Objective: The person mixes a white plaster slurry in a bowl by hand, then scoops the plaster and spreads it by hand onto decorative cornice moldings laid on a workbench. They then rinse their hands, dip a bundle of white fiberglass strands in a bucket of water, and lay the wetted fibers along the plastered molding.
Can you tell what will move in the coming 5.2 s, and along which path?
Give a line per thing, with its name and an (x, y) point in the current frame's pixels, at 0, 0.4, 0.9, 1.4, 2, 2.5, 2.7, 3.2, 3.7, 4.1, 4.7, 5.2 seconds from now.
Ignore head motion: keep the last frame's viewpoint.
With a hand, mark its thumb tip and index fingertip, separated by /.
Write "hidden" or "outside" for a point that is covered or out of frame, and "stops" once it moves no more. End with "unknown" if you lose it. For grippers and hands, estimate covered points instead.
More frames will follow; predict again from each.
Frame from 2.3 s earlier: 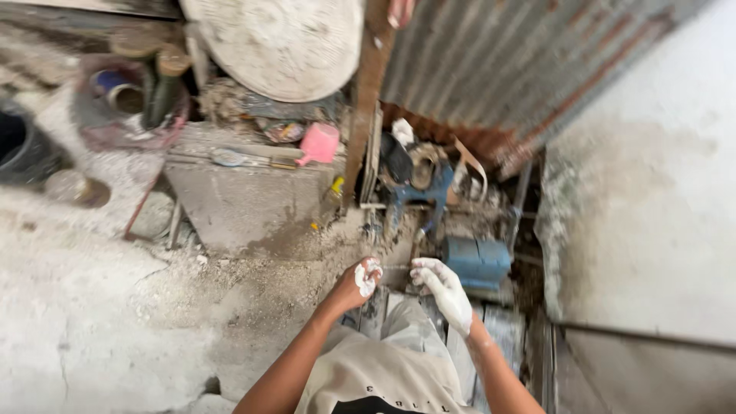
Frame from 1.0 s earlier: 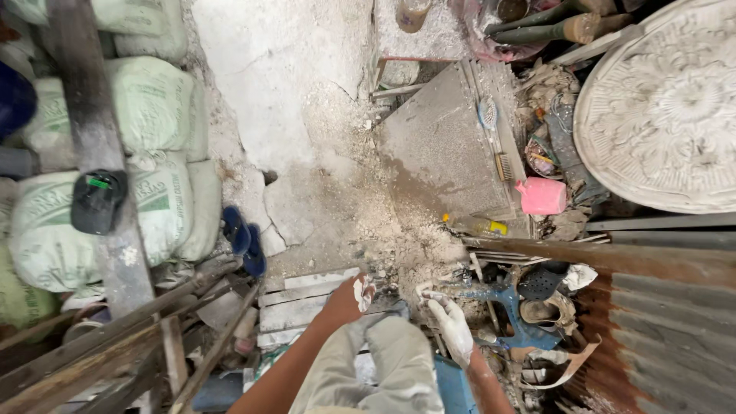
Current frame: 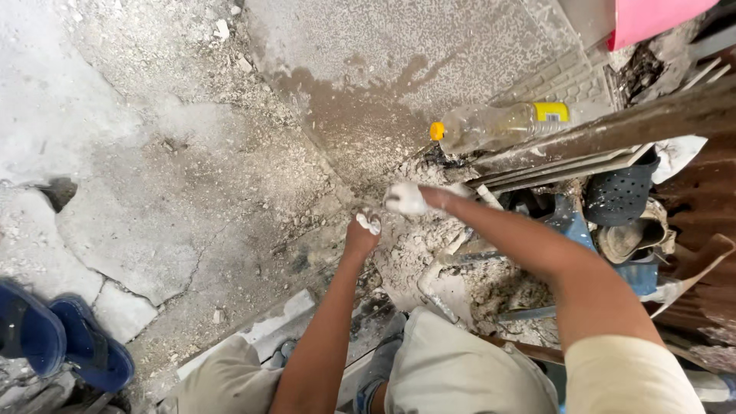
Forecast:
left hand: (380, 206)/(373, 202) (394, 211)/(390, 205) (433, 189)/(433, 188) (433, 190)/(430, 188) (435, 192)/(440, 201) (439, 188)/(437, 186) (426, 199)/(427, 185) (438, 200)/(412, 191) (437, 178)/(430, 185) (427, 212)/(420, 199) (450, 189)/(446, 200) (433, 187)/(428, 184)
right hand: (379, 203)/(381, 200) (400, 176)/(389, 171) (442, 191)/(430, 182) (429, 186)/(420, 184) (417, 187)/(406, 194) (412, 192)/(413, 193) (401, 175)/(399, 185) (405, 171)/(395, 179) (409, 221)/(422, 215) (405, 175)/(403, 185) (416, 170)/(410, 186) (402, 206)/(407, 209)

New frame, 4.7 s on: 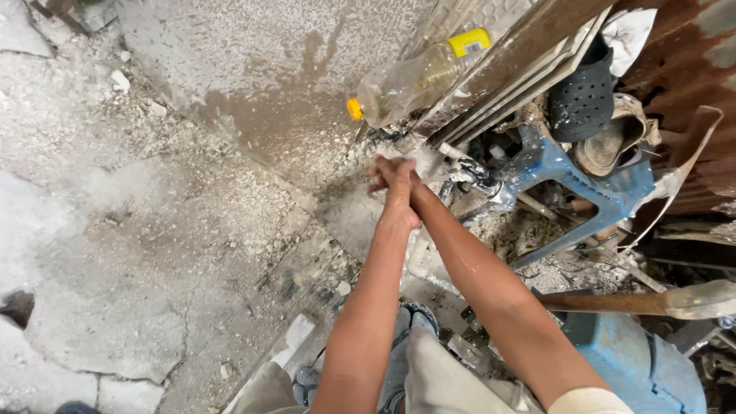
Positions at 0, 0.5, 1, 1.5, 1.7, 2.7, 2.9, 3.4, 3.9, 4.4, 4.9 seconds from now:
left hand: (411, 160)/(414, 171) (396, 163)/(392, 162) (426, 176)/(417, 162) (530, 206)/(506, 220) (500, 207)/(481, 205) unknown
right hand: (371, 152)/(371, 171) (368, 195)/(377, 195) (398, 168)/(391, 175) (406, 198)/(401, 205) (421, 215)/(413, 220) unknown

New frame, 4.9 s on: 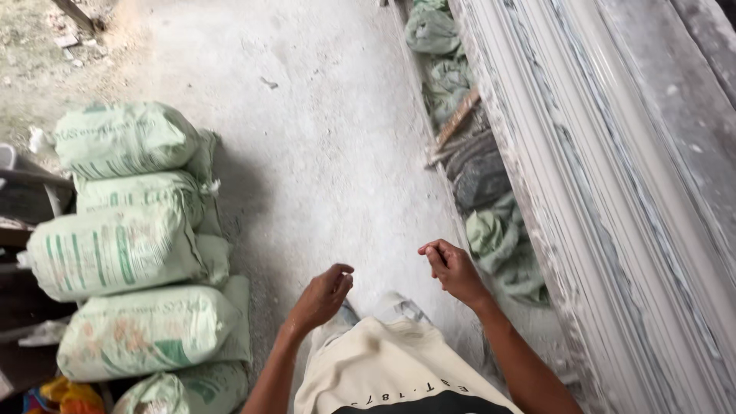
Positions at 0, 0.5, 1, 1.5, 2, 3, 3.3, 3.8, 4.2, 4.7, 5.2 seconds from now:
left hand: (350, 277)/(351, 272) (295, 75)/(301, 72) outside/(293, 3) outside outside outside outside outside outside outside outside
right hand: (431, 250)/(425, 257) (400, 105)/(399, 111) (364, 6)/(370, 3) outside outside outside outside outside outside stops

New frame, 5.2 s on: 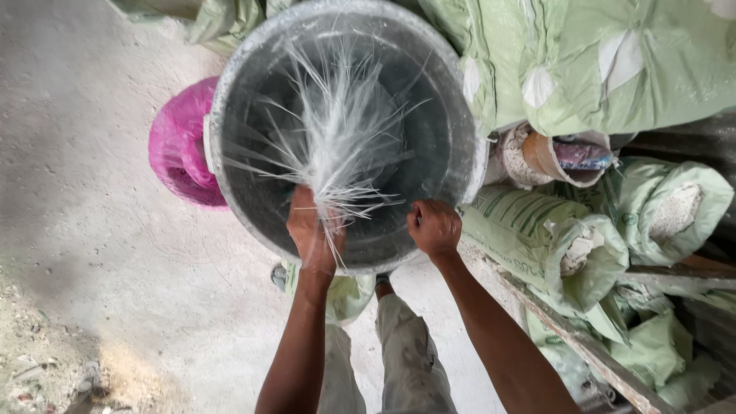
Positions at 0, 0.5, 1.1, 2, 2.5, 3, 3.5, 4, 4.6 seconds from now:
bundle of white fiberglass strands: (336, 144) (336, 161) (355, 128) (366, 124) (375, 141) (385, 158) (444, 112) (490, 122) outside
left hand: (338, 199)/(330, 178) (337, 188)/(327, 161) (328, 132)/(315, 98) (337, 136)/(341, 128) (347, 149)/(360, 122) (379, 152)/(393, 132) (431, 192)/(419, 90) (470, 192)/(472, 136) (424, 134)/(414, 102)
right hand: (416, 209)/(416, 208) (416, 211)/(416, 211) (419, 217)/(416, 213) (427, 230)/(420, 224) (406, 213)/(401, 207) (381, 181)/(373, 89) (430, 125)/(443, 85) (472, 133)/(480, 62) outside

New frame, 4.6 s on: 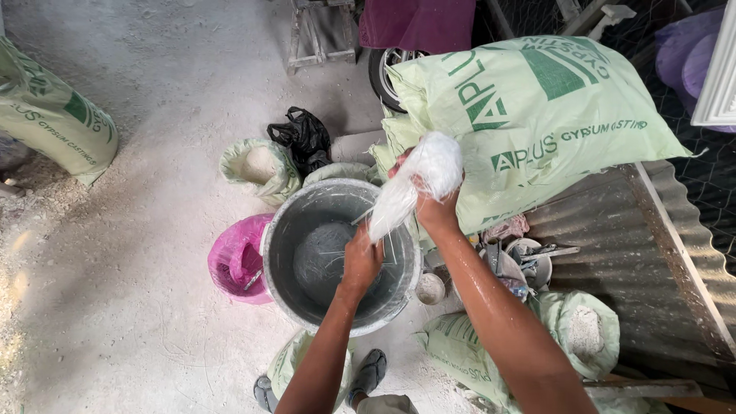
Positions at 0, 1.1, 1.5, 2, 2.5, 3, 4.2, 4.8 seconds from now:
bundle of white fiberglass strands: (420, 175) (471, 156) (402, 262) (452, 350) outside outside outside outside
left hand: (381, 237)/(376, 221) (337, 216)/(332, 217) (407, 297)/(395, 249) outside/(438, 399) outside outside outside outside
right hand: (411, 172)/(419, 145) (468, 151)/(486, 119) (398, 256)/(395, 235) (453, 328)/(452, 309) outside outside outside outside

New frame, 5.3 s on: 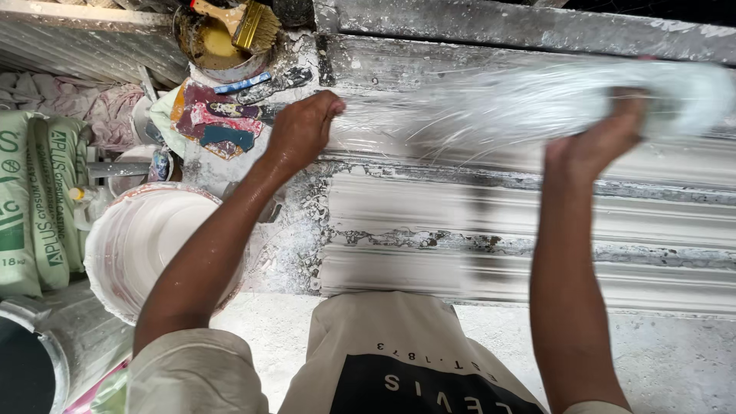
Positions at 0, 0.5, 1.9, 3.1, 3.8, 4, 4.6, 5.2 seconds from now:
bundle of white fiberglass strands: (587, 101) (504, 130) (586, 124) (662, 120) (656, 135) outside outside outside
left hand: (339, 111)/(337, 115) (402, 134)/(405, 123) (423, 135)/(420, 120) (474, 141)/(458, 126) (540, 169)/(542, 156) (513, 162)/(516, 161) (553, 162)/(552, 162) (617, 168)/(616, 167)
right hand: (628, 92)/(629, 86) (532, 117)/(564, 97) (629, 108)/(674, 97) (720, 103)/(725, 95) (683, 125)/(714, 113) outside outside outside

